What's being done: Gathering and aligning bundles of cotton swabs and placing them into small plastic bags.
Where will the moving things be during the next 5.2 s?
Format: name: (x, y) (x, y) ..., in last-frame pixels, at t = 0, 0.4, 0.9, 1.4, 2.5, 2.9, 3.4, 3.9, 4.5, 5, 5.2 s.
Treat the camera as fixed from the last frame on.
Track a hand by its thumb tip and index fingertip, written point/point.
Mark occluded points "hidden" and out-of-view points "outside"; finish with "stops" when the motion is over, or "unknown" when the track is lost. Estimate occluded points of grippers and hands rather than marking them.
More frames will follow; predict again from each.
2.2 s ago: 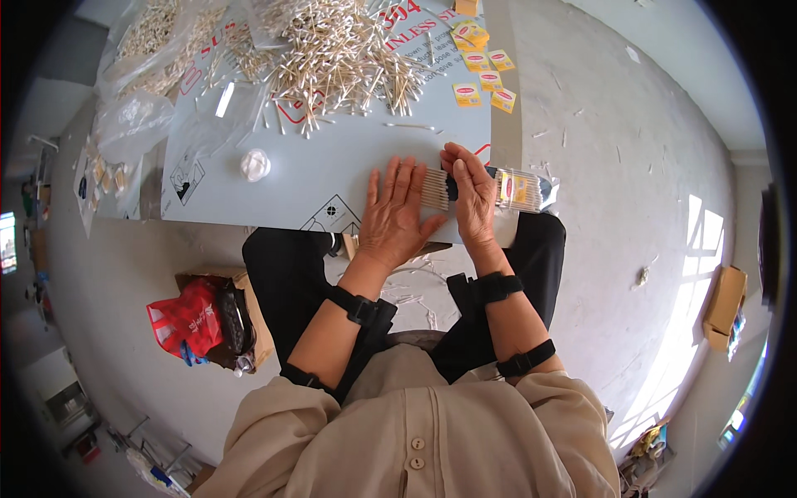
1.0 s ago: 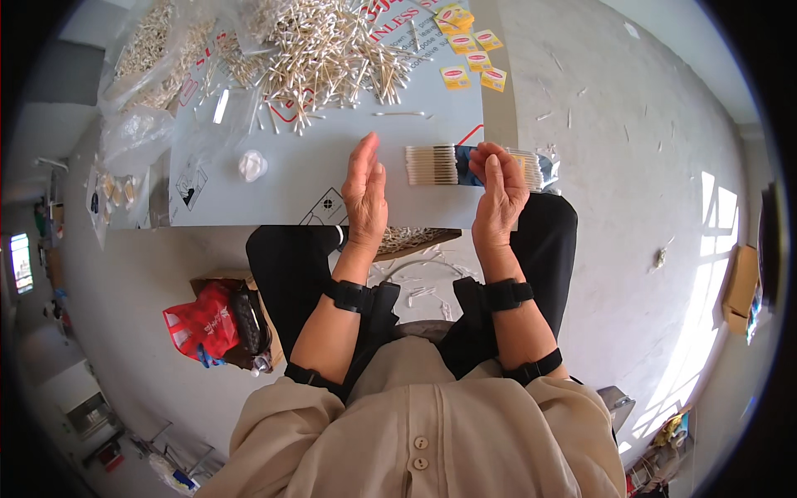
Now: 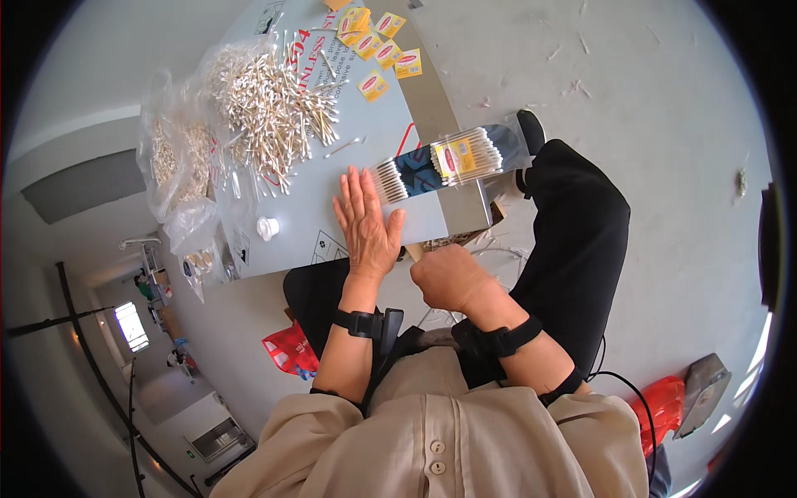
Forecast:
single cotton swab: hidden hidden hidden hidden hidden hidden (389, 198) (395, 206) (396, 208) (393, 219) (408, 252)
right hand: (433, 285)/(432, 285) (421, 283)/(422, 287) (425, 282)/(424, 286) (425, 279)/(424, 284) (425, 276)/(424, 282) (419, 274)/(419, 278) (403, 205)/(405, 193) (407, 202)/(407, 202) (414, 202)/(408, 200) (433, 189)/(418, 197) (465, 168)/(452, 175)

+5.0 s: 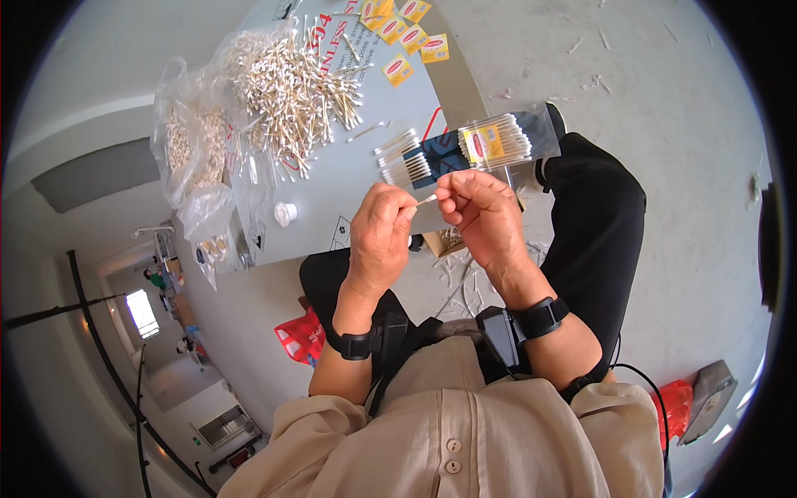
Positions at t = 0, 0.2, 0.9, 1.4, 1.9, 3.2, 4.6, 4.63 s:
first bundle of cotton swabs: (402, 159) (402, 159) (402, 159) (402, 159) (402, 159) (410, 163) (431, 161) (431, 161)
single cotton swab: (418, 203) (431, 238) hidden hidden hidden hidden hidden hidden
single cotton swab: (366, 131) (366, 131) (366, 131) (377, 123) (392, 136) hidden hidden hidden
left hand: (413, 207)/(409, 205) (423, 242)/(420, 237) (352, 168)/(346, 165) (366, 137)/(365, 133) (377, 147)/(383, 139) (398, 161)/(366, 128) (447, 188)/(411, 143) (447, 188)/(411, 143)
right hand: (460, 174)/(445, 182) (493, 154)/(481, 161) (475, 170)/(471, 182) (447, 187)/(446, 202) (435, 212)/(435, 227) (421, 131)/(424, 104) (457, 189)/(434, 148) (457, 189)/(434, 146)

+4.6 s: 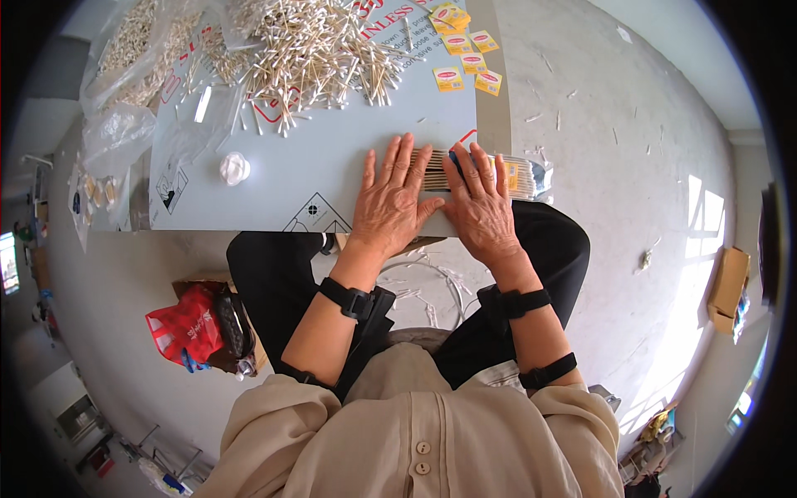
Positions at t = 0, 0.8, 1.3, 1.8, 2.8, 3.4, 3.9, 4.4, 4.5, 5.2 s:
first bundle of cotton swabs: (433, 171) (433, 170) (437, 171) (438, 171) (465, 172) (475, 174) (472, 171) (492, 175) (502, 175) hidden
right hand: (448, 203)/(449, 159) (447, 196)/(461, 152) (444, 206)/(456, 161) (442, 190)/(449, 148) (473, 194)/(485, 153) (484, 205)/(517, 155) (557, 175)/(556, 158) (532, 164)/(525, 150) (530, 163)/(524, 150) (543, 177)/(542, 169)

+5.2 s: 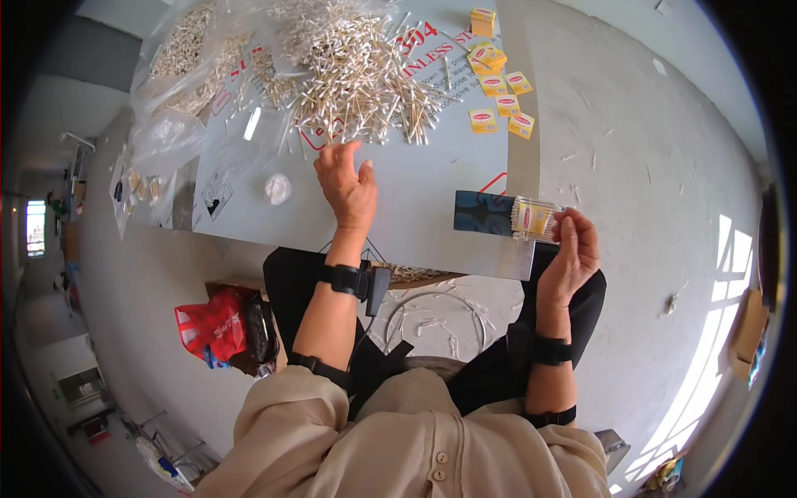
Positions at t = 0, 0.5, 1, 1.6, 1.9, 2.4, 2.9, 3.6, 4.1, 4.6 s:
second bundle of cotton swabs: hidden (403, 169) (405, 183) (405, 199) (404, 211) stops
single cotton swab: hidden hidden hidden hidden hidden hidden hidden (366, 163) (388, 260) hidden
left hand: (370, 165)/(360, 142) (389, 188)/(383, 161) (378, 172)/(366, 160) (377, 196)/(379, 186) (332, 193)/(323, 174) (363, 189)/(360, 180) (356, 168)/(356, 165) (350, 187)/(349, 185) (371, 263)/(378, 256) (379, 203)/(372, 202)
right hand: (567, 222)/(567, 213) (460, 214)/(462, 210) (456, 219)/(459, 214) (426, 205)/(427, 201) (429, 218)/(431, 210) (428, 220)/(432, 205) (426, 219)/(431, 205) (427, 217)/(430, 204) (428, 216)/(431, 203) (425, 216)/(427, 210)

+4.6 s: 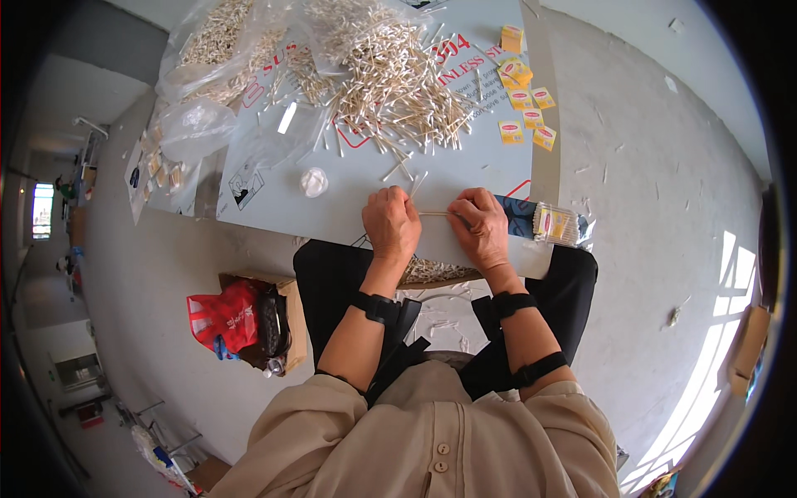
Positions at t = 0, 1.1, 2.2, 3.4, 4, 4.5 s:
second bundle of cotton swabs: (433, 212) (435, 209) (438, 200) (440, 200) (462, 189) (459, 210)
left hand: (409, 202)/(403, 201) (395, 160)/(398, 152) (418, 185)/(415, 182) (384, 176)/(380, 172) (447, 198)/(446, 191) (456, 237)/(448, 193)
right hand: (454, 216)/(457, 211) (453, 220)/(458, 211) (455, 219)/(460, 210) (464, 216)/(466, 208) (464, 213)/(469, 208) (475, 217)/(481, 206)

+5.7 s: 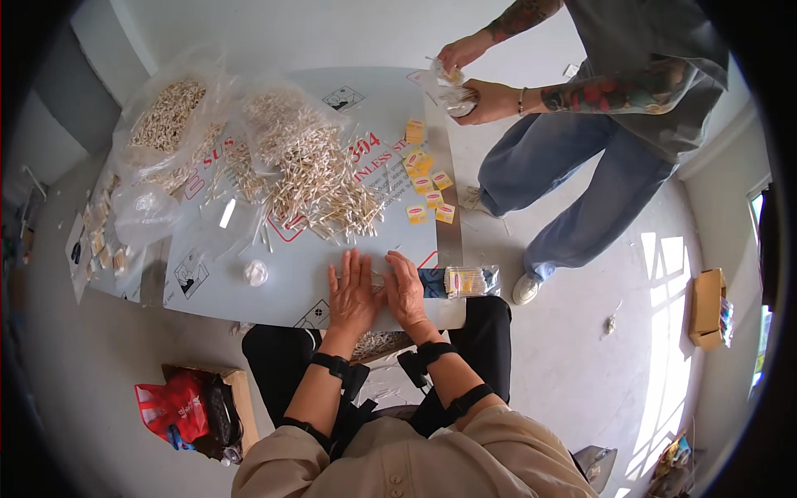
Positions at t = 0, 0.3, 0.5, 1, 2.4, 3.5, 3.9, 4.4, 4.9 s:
left hand: (383, 290)/(366, 257) (379, 291)/(365, 260) (378, 296)/(367, 264) (383, 297)/(370, 261) (378, 288)/(378, 254) (347, 249)/(351, 226) (353, 261)/(352, 240) (360, 241)/(361, 228) (379, 282)/(382, 266)
right hand: (388, 279)/(387, 258) (381, 289)/(384, 266) (380, 292)/(385, 268) (375, 298)/(382, 270) (390, 270)/(394, 253) (379, 274)/(376, 270) (383, 271)/(380, 267) (435, 155)/(429, 159) (426, 112)/(432, 114)

